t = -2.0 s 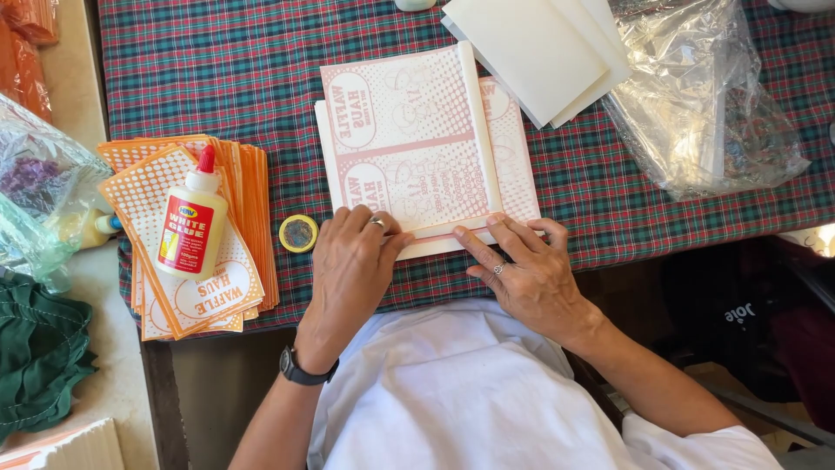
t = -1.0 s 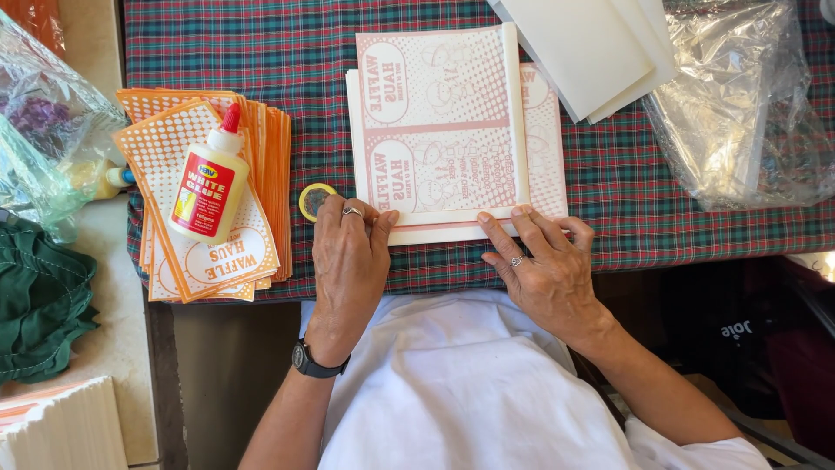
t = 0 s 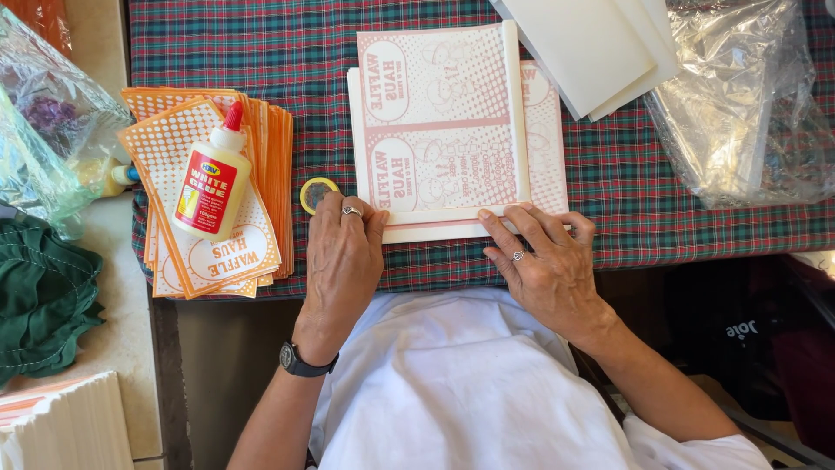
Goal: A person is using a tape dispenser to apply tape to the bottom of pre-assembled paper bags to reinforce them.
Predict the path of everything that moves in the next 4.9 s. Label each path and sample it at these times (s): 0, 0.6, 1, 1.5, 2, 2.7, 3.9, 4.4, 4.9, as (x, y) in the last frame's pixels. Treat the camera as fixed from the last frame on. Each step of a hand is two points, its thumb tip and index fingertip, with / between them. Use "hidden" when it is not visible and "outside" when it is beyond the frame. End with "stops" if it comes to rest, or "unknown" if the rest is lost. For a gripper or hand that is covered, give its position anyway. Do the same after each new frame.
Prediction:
small yellow tape roll: (318, 196) (318, 196) (332, 191) (457, 214) (455, 213) (386, 207) (462, 214) (488, 221) (569, 200)
bunch of folded Waffle Haus paper bags: (442, 124) (443, 122) (448, 123) (446, 124) (441, 123) (441, 115) (438, 118) (437, 119) (431, 137)
left hand: (380, 209)/(369, 227) (392, 249)/(426, 216) (333, 217)/(356, 177) (461, 239)/(467, 211) (455, 224)/(452, 200) (391, 218)/(389, 195) (468, 245)/(443, 205) (470, 241)/(443, 204) (486, 255)/(483, 229)
right hand: (487, 248)/(480, 215) (477, 257)/(467, 217) (474, 259)/(468, 216) (475, 259)/(472, 219) (475, 256)/(470, 215) (492, 259)/(502, 205) (446, 229)/(451, 210) (466, 231)/(469, 216) (535, 201)/(547, 185)

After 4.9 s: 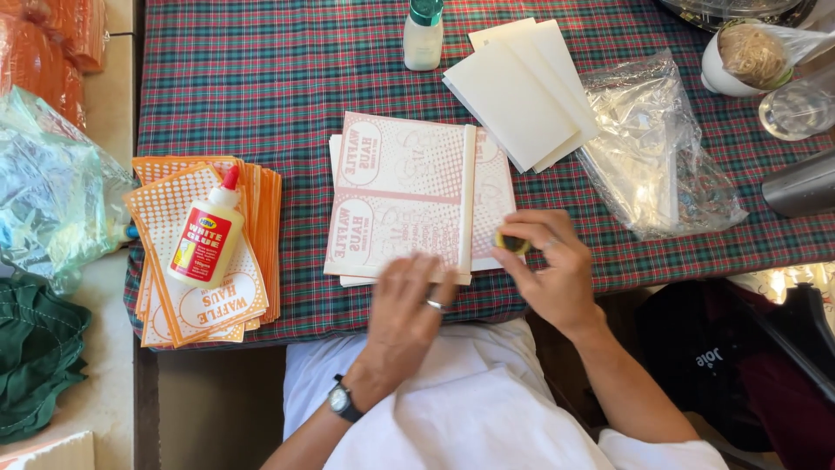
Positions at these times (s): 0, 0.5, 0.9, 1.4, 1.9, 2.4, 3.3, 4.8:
small yellow tape roll: (513, 240) (479, 133) (489, 172) stops
bunch of folded Waffle Haus paper bags: (402, 197) (397, 209) (380, 244) (384, 263) (398, 277) (404, 288) (408, 305) (410, 195)
left hand: (457, 296)/(452, 273) (456, 290)/(465, 283) (454, 300)/(444, 297) (424, 264)/(414, 238) (420, 261)/(416, 244) (389, 254)/(386, 254) (403, 281)/(398, 266) (403, 267)/(399, 268)
right hand: (493, 246)/(501, 232) (464, 142)/(472, 125) (476, 215)/(472, 232) (458, 274)/(446, 265) (460, 282)/(450, 263) (462, 309)/(464, 306) (476, 306)/(477, 310) (456, 253)/(446, 253)

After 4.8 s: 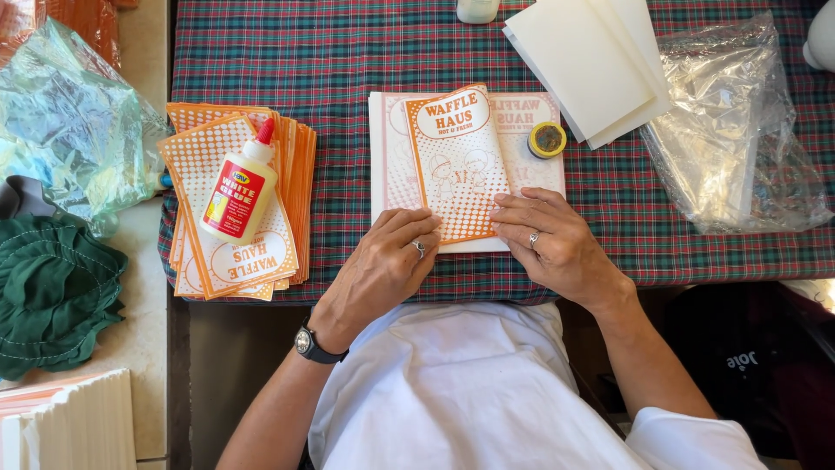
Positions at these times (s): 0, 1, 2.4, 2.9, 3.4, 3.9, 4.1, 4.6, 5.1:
small yellow tape roll: (547, 140) (542, 154) (496, 129) (480, 212) (462, 142) (631, 215) (625, 223) hidden hidden
bunch of folded Waffle Haus paper bags: (457, 163) (459, 164) (460, 166) (456, 162) (455, 174) (472, 174) (463, 180) (499, 230) (493, 260)
left hand: (442, 241)/(437, 242) (437, 235)/(440, 236) (429, 234)/(473, 224) (442, 232)/(454, 199) (445, 238)/(450, 197) (443, 232)/(455, 228) (471, 264)/(449, 246) (448, 249)/(457, 235) (427, 235)/(433, 213)
right hand: (499, 231)/(489, 230) (522, 159)/(539, 148) (487, 137)/(497, 119) (476, 224)/(482, 209) (445, 152)/(461, 150) (615, 221)/(626, 206) (629, 217)/(620, 206) (581, 199)/(611, 124) (606, 194)/(566, 157)

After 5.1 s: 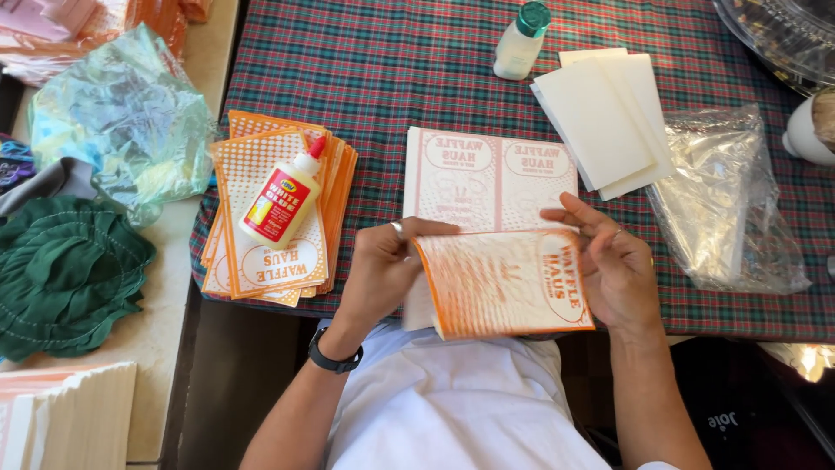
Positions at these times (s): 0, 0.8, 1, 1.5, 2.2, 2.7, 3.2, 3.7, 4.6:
bunch of folded Waffle Haus paper bags: (504, 281) (480, 248) (329, 204) (486, 265) (283, 202) (472, 259) (355, 222) (380, 238) (267, 212)
folded Waffle Haus paper bag: hidden hidden (518, 234) (467, 160) (467, 160) hidden hidden hidden hidden
folded Waffle Haus paper bag: hidden hidden hidden hidden hidden hidden (532, 229) (516, 230) (465, 255)
left hand: (447, 250)/(456, 230) (382, 208)/(401, 217) (243, 204)/(263, 225) (391, 226)/(405, 241) (173, 207)/(197, 231) (388, 219)/(403, 235) (267, 198)/(283, 224) (294, 213)/(297, 238) (152, 205)/(175, 250)
right hand: (609, 231)/(573, 197) (566, 235)/(579, 215) (577, 234)/(588, 223) (556, 253)/(579, 215) (575, 225)/(569, 224) (540, 243)/(559, 225) (606, 216)/(616, 208) (563, 227)/(555, 211) (587, 224)/(573, 228)

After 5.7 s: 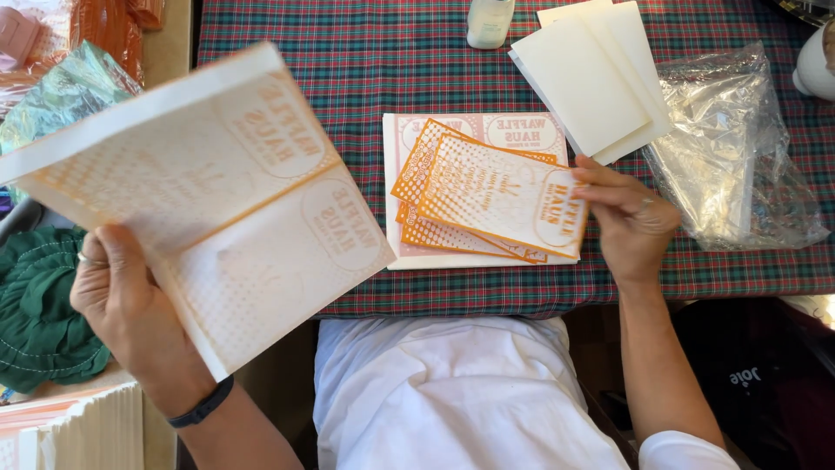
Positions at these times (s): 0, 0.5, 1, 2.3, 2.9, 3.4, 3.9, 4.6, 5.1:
white glue bottle with red cap: (249, 209) (249, 209) (249, 209) (249, 209) (249, 209) (262, 226) (281, 179) (271, 198) (280, 188)
bunch of folded Waffle Haus paper bags: (235, 209) (491, 222) (502, 199) (466, 203) (456, 157) outside (140, 226) (246, 241) (259, 233)
folded Waffle Haus paper bag: (504, 196) (490, 161) hidden hidden hidden hidden hidden hidden hidden
stack of flat Waffle Haus printed sheets: (483, 129) (483, 129) (483, 129) (483, 129) (483, 129) (483, 129) (483, 129) (483, 129) (491, 192)
left hand: (109, 227)/(144, 244) (415, 162)/(442, 163) (468, 150)/(484, 124) (437, 188)/(439, 134) (362, 218)/(333, 188) (52, 349)/(42, 355) (145, 289)/(141, 273) (342, 257)/(295, 251) (452, 287)/(425, 211)
right hand: (576, 194)/(576, 193) (568, 210)/(574, 196) (555, 193)/(542, 164) (484, 198)/(494, 142) (482, 183)/(505, 140) (280, 237)/(246, 192) (290, 210)/(247, 173) (299, 226)/(272, 173) (559, 246)/(562, 198)

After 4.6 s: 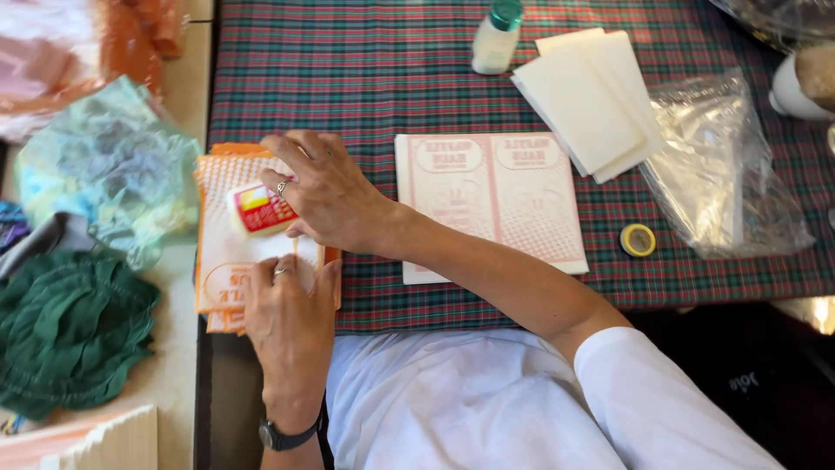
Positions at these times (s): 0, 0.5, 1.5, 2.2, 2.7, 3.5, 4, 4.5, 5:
stack of flat Waffle Haus printed sheets: (492, 202) (472, 207) (470, 209) (470, 208) (469, 207) (480, 211) (474, 208) stops
left hand: (339, 266)/(291, 259) (448, 295)/(422, 220) (445, 274)/(429, 241) (449, 269)/(427, 256) (450, 268)/(428, 255) (445, 273)/(424, 223) (445, 271)/(421, 225) (448, 273)/(432, 248) (450, 266)/(434, 250)
right hand: (295, 234)/(270, 181) (551, 253)/(554, 207) (569, 273)/(577, 250) (567, 270)/(575, 250) (567, 270)/(575, 250) (445, 169)/(453, 135) (529, 198)/(539, 158) (565, 278)/(572, 237) (564, 269)/(567, 244)

